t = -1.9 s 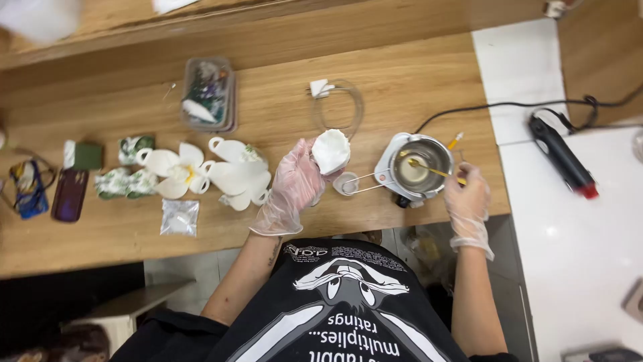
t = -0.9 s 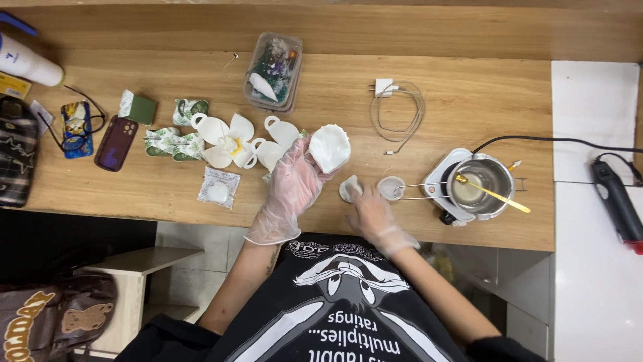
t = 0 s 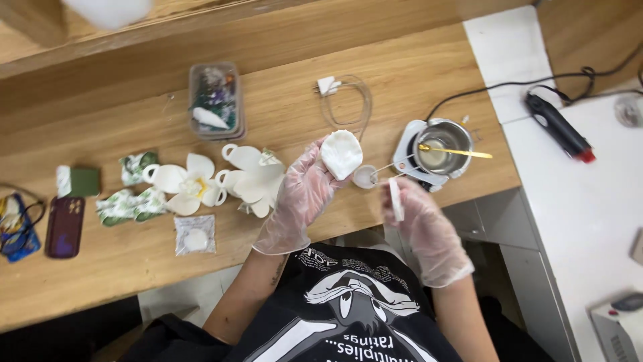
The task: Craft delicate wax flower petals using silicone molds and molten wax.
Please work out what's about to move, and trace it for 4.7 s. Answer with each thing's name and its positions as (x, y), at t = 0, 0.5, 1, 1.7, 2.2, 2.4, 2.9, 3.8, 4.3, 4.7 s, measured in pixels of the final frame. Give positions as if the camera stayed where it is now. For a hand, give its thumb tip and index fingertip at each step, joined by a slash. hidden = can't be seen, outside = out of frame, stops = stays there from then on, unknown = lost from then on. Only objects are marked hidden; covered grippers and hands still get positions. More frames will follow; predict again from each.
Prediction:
wax-coated white silicone petal mold half: (342, 154) (396, 160) (394, 141) (424, 174) (422, 171) (423, 174) (420, 176) (285, 220) (344, 187) (385, 181)
white silicone petal mold cover half: (396, 199) (427, 152) (404, 148) (428, 179) (426, 177) (428, 180) (425, 182) (284, 225) (356, 190) (401, 185)
left hand: (310, 148)/(330, 137) (374, 147)/(397, 138) (385, 149)/(391, 132) (416, 179)/(423, 160) (415, 179)/(422, 159) (417, 181)/(424, 162) (415, 183)/(420, 165) (271, 222)/(274, 204) (332, 178)/(352, 173) (382, 153)/(394, 170)
right hand: (407, 195)/(380, 189) (428, 163)/(433, 160) (395, 178)/(403, 159) (429, 173)/(428, 152) (427, 173)/(431, 163) (427, 176)/(433, 168) (427, 174)/(427, 169) (328, 210)/(325, 191) (406, 208)/(408, 187) (539, 172)/(539, 168)

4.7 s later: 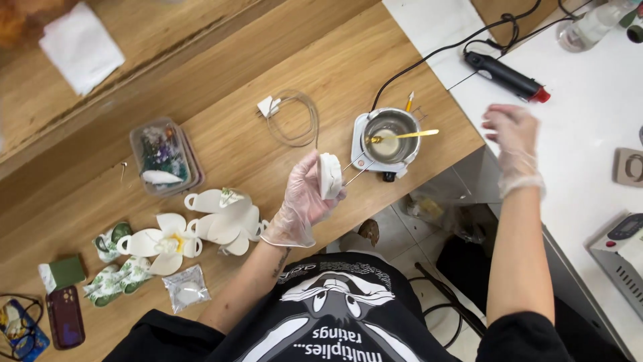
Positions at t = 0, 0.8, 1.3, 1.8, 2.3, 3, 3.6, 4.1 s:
wax-coated white silicone petal mold half: (325, 176) (367, 135) (377, 128) (379, 131) (379, 133) (378, 131) (378, 133) (382, 134)
white silicone petal mold cover half: (335, 177) (374, 135) (385, 129) (386, 133) (387, 136) (385, 133) (385, 136) (389, 136)
yellow sculpting tool with white tips: (408, 106) (408, 106) (463, 137) (437, 154) (439, 152) (434, 165) (435, 163) (440, 157)
left hand: (312, 151)/(331, 162) (359, 105)/(377, 123) (363, 109)/(379, 114) (368, 114)/(381, 121) (368, 115)/(380, 121) (368, 112)/(380, 121) (368, 117)/(379, 122) (378, 111)/(386, 120)
right hand: (490, 113)/(490, 109) (413, 123)/(422, 129) (459, 131)/(460, 129) (430, 150)/(432, 150) (432, 149)/(434, 148) (423, 160)/(422, 153) (423, 154)/(425, 147) (428, 150)/(430, 143)

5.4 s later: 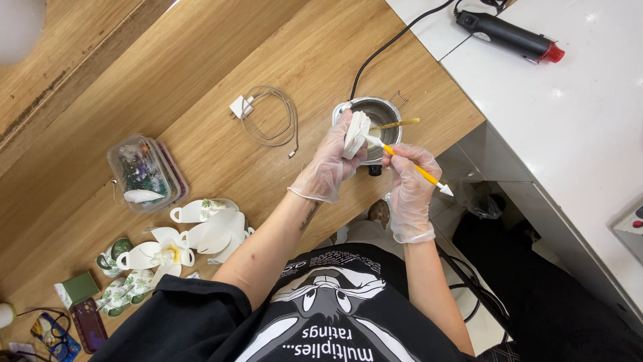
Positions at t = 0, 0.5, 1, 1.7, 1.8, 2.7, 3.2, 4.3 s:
wax-coated white silicone petal mold half: (353, 134) (354, 139) (353, 143) (356, 152) (356, 151) (362, 157) (358, 156) (281, 156)
white silicone petal mold cover half: (361, 137) (361, 142) (360, 147) (356, 154) (355, 153) (361, 160) (357, 159) (280, 158)
yellow sculpting tool with white tips: (410, 165) (411, 157) (413, 158) (421, 157) (419, 157) (416, 155) (420, 147) (435, 117)
left hand: (345, 109)/(355, 116) (351, 114)/(360, 127) (357, 116)/(374, 130) (360, 133)/(363, 138) (363, 146)/(365, 139) (371, 169)/(373, 154) (368, 167)/(371, 153) (270, 159)/(273, 144)
right hand: (396, 158)/(397, 152) (400, 151)/(402, 146) (407, 154)/(408, 148) (418, 156)/(416, 149) (416, 157)/(414, 150) (411, 157)/(409, 150) (414, 144)/(412, 139) (435, 131)/(449, 96)

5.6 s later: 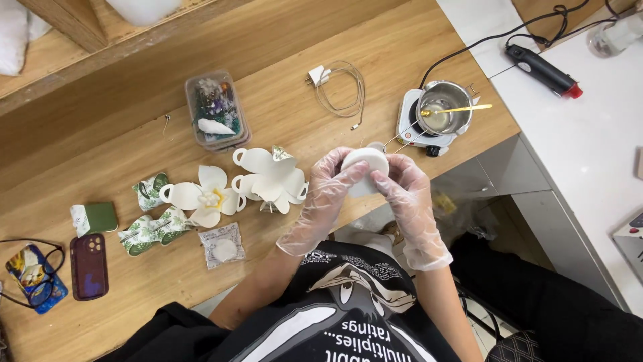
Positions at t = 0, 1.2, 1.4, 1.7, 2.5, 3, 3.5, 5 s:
wax-coated white silicone petal mold half: (365, 168) (371, 160) (370, 162) (368, 164) (369, 171) (369, 171) (366, 159) (373, 157)
white silicone petal mold cover half: (365, 171) (372, 162) (370, 163) (368, 165) (370, 174) (370, 174) (366, 160) (373, 158)
left hand: (364, 164)/(364, 160) (366, 147)/(375, 149) (363, 149)/(374, 153) (363, 151)/(376, 151) (373, 158)/(380, 163) (372, 158)/(378, 165) (362, 147)/(368, 150) (366, 146)/(369, 149)
right hand: (377, 172)/(377, 162) (368, 170)/(363, 179) (367, 172)/(362, 178) (366, 173)/(361, 180) (385, 154)/(370, 169) (386, 154)/(371, 170) (362, 166)/(358, 178) (365, 170)/(361, 164)

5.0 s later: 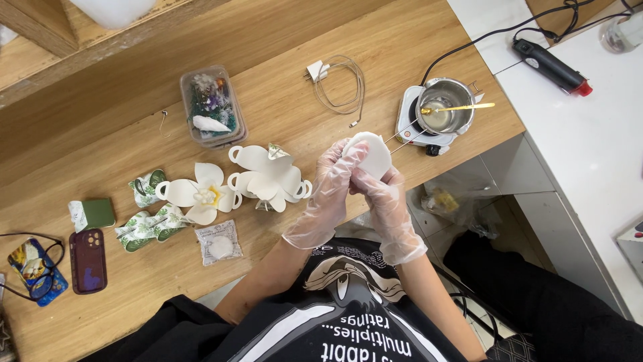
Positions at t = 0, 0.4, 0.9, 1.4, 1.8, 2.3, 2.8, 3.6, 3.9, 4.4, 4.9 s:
wax-coated white silicone petal mold half: (368, 157) (372, 159) (364, 160) (369, 164) (367, 172) (369, 173) (368, 163) (441, 112) (445, 102) stops
white silicone petal mold cover half: (368, 158) (372, 160) (364, 161) (369, 165) (368, 176) (370, 178) (368, 164) (440, 114) (443, 104) stops
left hand: (360, 146)/(364, 149) (364, 149)/(366, 151) (358, 149)/(365, 152) (364, 152)/(371, 153) (374, 165)/(371, 165) (374, 165)/(375, 165) (367, 153)/(371, 151) (440, 96)/(444, 105) (447, 86)/(445, 96) (449, 88)/(445, 99) (452, 91)/(447, 99)
right hand: (359, 171)/(356, 164) (361, 170)/(360, 166) (363, 170)/(356, 175) (364, 173)/(359, 180) (385, 157)/(366, 162) (380, 160)/(367, 171) (364, 176)/(359, 172) (460, 114)/(462, 103) (467, 98)/(465, 96) (468, 98)/(463, 92) (468, 100)/(465, 97)

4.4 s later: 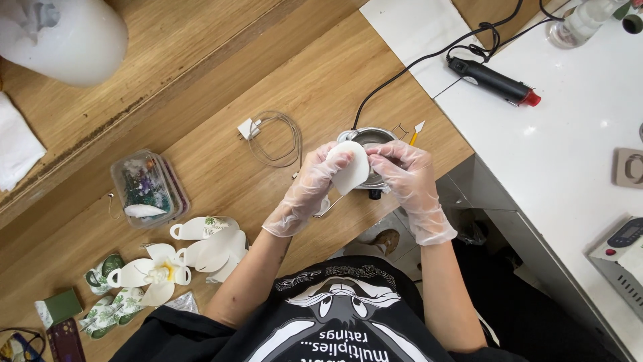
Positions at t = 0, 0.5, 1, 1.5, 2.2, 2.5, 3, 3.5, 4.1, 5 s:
wax-coated white silicone petal mold half: (349, 166) (350, 167) (351, 168) (331, 167) (328, 167) (329, 168) (322, 202) (308, 235) (286, 248) (296, 242)
white silicone petal mold cover half: (348, 167) (349, 169) (350, 170) (330, 168) (327, 169) (329, 171) (322, 205) (309, 238) (286, 249) (296, 243)
left hand: (346, 154)/(353, 157) (348, 157)/(355, 157) (351, 159)/(358, 160) (324, 153)/(337, 151) (322, 155)/(334, 153) (322, 161)/(336, 164) (318, 197)/(331, 192) (306, 228)/(317, 220) (270, 248)/(286, 244) (276, 243)/(292, 238)
right hand: (372, 158)/(368, 150) (371, 162)/(370, 157) (373, 169)/(377, 171) (387, 155)/(380, 147) (380, 150)/(378, 146) (332, 173)/(333, 183) (334, 200)/(328, 198) (325, 228)/(320, 238) (288, 261)/(287, 271) (294, 251)/(294, 248)

